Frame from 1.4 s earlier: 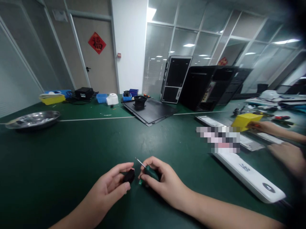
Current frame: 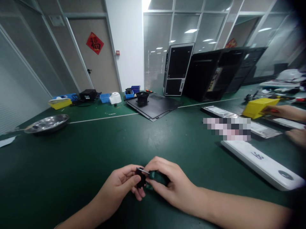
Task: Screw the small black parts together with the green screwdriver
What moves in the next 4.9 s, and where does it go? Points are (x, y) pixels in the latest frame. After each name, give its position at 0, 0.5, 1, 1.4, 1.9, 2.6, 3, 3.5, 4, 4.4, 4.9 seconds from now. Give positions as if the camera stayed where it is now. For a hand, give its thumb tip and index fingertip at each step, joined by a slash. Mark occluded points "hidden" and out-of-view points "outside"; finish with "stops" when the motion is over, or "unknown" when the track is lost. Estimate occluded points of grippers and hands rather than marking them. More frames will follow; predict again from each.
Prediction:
green-handled screwdriver: (153, 175) (151, 178) (155, 164) (153, 165) (152, 167) (150, 173) (149, 172) (150, 170) (152, 164) (151, 170) (150, 170)
small black plastic housing: (141, 177) (133, 169) (136, 169) (140, 173) (140, 174) (140, 173) (142, 174) (141, 171) (130, 166) (130, 167) (132, 169)
tiny green circuit board: (148, 186) (148, 186) (146, 180) (144, 174) (143, 176) (143, 179) (145, 180) (144, 176) (132, 166) stops
left hand: (144, 174)/(147, 175) (136, 163)/(139, 161) (140, 169)/(140, 165) (144, 175)/(145, 172) (145, 176)/(148, 171) (144, 176)/(145, 173) (148, 177)/(146, 174) (147, 174)/(145, 168) (135, 166)/(135, 162) (136, 168)/(139, 163) (135, 169)/(138, 164)
right hand: (150, 179)/(144, 177) (156, 185)/(149, 183) (146, 172)/(148, 168) (144, 174)/(144, 167) (143, 178)/(143, 169) (148, 182)/(142, 172) (151, 185)/(146, 170) (148, 180)/(144, 168) (149, 167)/(140, 160) (148, 173)/(136, 167) (148, 175)/(135, 167)

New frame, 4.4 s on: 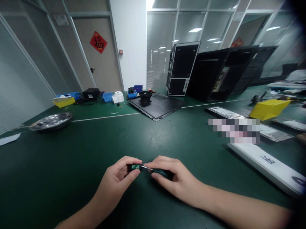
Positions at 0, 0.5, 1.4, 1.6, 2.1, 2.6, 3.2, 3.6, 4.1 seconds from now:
left hand: (141, 169)/(143, 164) (140, 170)/(142, 165) (138, 166)/(137, 161) (138, 165)/(138, 163) (139, 167)/(140, 157) (138, 164)/(137, 156) (137, 159)/(132, 159) (137, 159)/(137, 155) (144, 171)/(144, 164)

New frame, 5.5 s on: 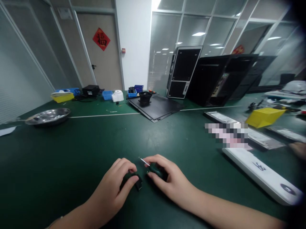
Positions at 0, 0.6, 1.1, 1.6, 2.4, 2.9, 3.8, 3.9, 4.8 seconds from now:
green-handled screwdriver: (152, 167) (153, 167) (153, 169) (151, 171) (151, 176) (149, 174) (151, 174) stops
small black plastic housing: (137, 182) (140, 178) (141, 176) (140, 176) (138, 176) (140, 178) (141, 177) (141, 177) (138, 175)
tiny green circuit board: hidden (149, 173) (143, 176) (144, 176) (139, 178) (140, 180) hidden hidden (140, 176)
left hand: (135, 174)/(138, 176) (140, 188)/(146, 172) (145, 187)/(145, 168) (145, 186)/(143, 170) (141, 179)/(142, 171) (142, 184)/(141, 163) (140, 184)/(143, 170) (140, 184)/(143, 169) (140, 178)/(145, 172)
right hand: (152, 172)/(143, 163) (153, 175)/(146, 163) (149, 183)/(143, 165) (149, 182)/(142, 167) (147, 182)/(140, 170) (148, 180)/(142, 168) (149, 181)/(141, 176) (150, 182)/(142, 176) (147, 174)/(144, 169)

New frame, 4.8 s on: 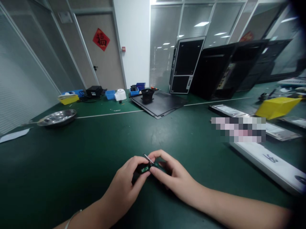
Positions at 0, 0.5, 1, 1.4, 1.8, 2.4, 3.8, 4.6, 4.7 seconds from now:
small black plastic housing: (143, 169) (135, 162) (135, 163) (137, 165) (138, 167) (136, 166) (133, 158) (137, 160) (138, 161)
tiny green circuit board: (145, 169) (136, 162) (137, 163) (138, 165) (138, 166) (137, 165) (131, 157) (135, 160) (136, 160)
left hand: (145, 171)/(150, 166) (138, 163)/(143, 159) (138, 165)/(143, 161) (141, 168)/(145, 163) (143, 168)/(144, 164) (142, 166)/(144, 163) (138, 158)/(136, 152) (138, 161)/(144, 152) (138, 163)/(144, 152)
right hand: (152, 167)/(149, 163) (152, 169)/(144, 167) (152, 170)/(144, 167) (151, 170)/(143, 167) (151, 169)/(142, 168) (150, 170)/(143, 168) (150, 168)/(146, 168) (150, 167)/(144, 168) (149, 166)/(143, 166)

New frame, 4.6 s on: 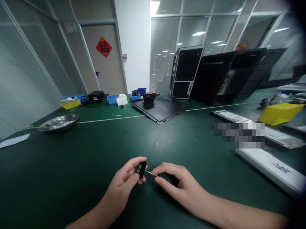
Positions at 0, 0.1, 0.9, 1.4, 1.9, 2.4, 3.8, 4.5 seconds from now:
green-handled screwdriver: (160, 177) (161, 177) (161, 177) (160, 177) (160, 178) (162, 173) (166, 169) (165, 178)
small black plastic housing: (142, 169) (143, 170) (143, 174) (142, 173) (142, 174) hidden (148, 176) (151, 177)
tiny green circuit board: (139, 169) (140, 170) (142, 173) (142, 172) (142, 173) hidden (156, 172) (155, 179)
left hand: (143, 171)/(148, 160) (143, 172)/(149, 160) (145, 172)/(150, 167) (146, 174)/(150, 170) (145, 173)/(149, 171) (148, 186)/(155, 195) (151, 182)/(149, 167) (154, 183)/(152, 173)
right hand: (155, 178)/(149, 179) (155, 177)/(149, 176) (157, 176)/(147, 170) (157, 180)/(147, 173) (156, 180)/(147, 174) (157, 174)/(149, 170) (160, 176)/(155, 161) (159, 187)/(152, 173)

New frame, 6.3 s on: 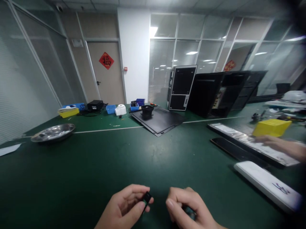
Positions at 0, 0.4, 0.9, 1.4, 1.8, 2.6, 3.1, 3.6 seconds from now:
green-handled screwdriver: hidden (168, 189) (178, 191) (159, 200) (162, 202) (158, 198) stops
small black plastic housing: (146, 199) (140, 184) (140, 192) (135, 189) (138, 191) (136, 189) (136, 184) (135, 187)
tiny green circuit board: (144, 203) (138, 185) (137, 186) (136, 188) (138, 191) (135, 187) (134, 185) (132, 188)
left hand: (149, 201)/(153, 191) (136, 184)/(140, 180) (140, 186)/(143, 183) (143, 191)/(144, 183) (143, 194)/(144, 188) (141, 188)/(141, 181) (141, 186)/(138, 174) (142, 190)/(143, 176)

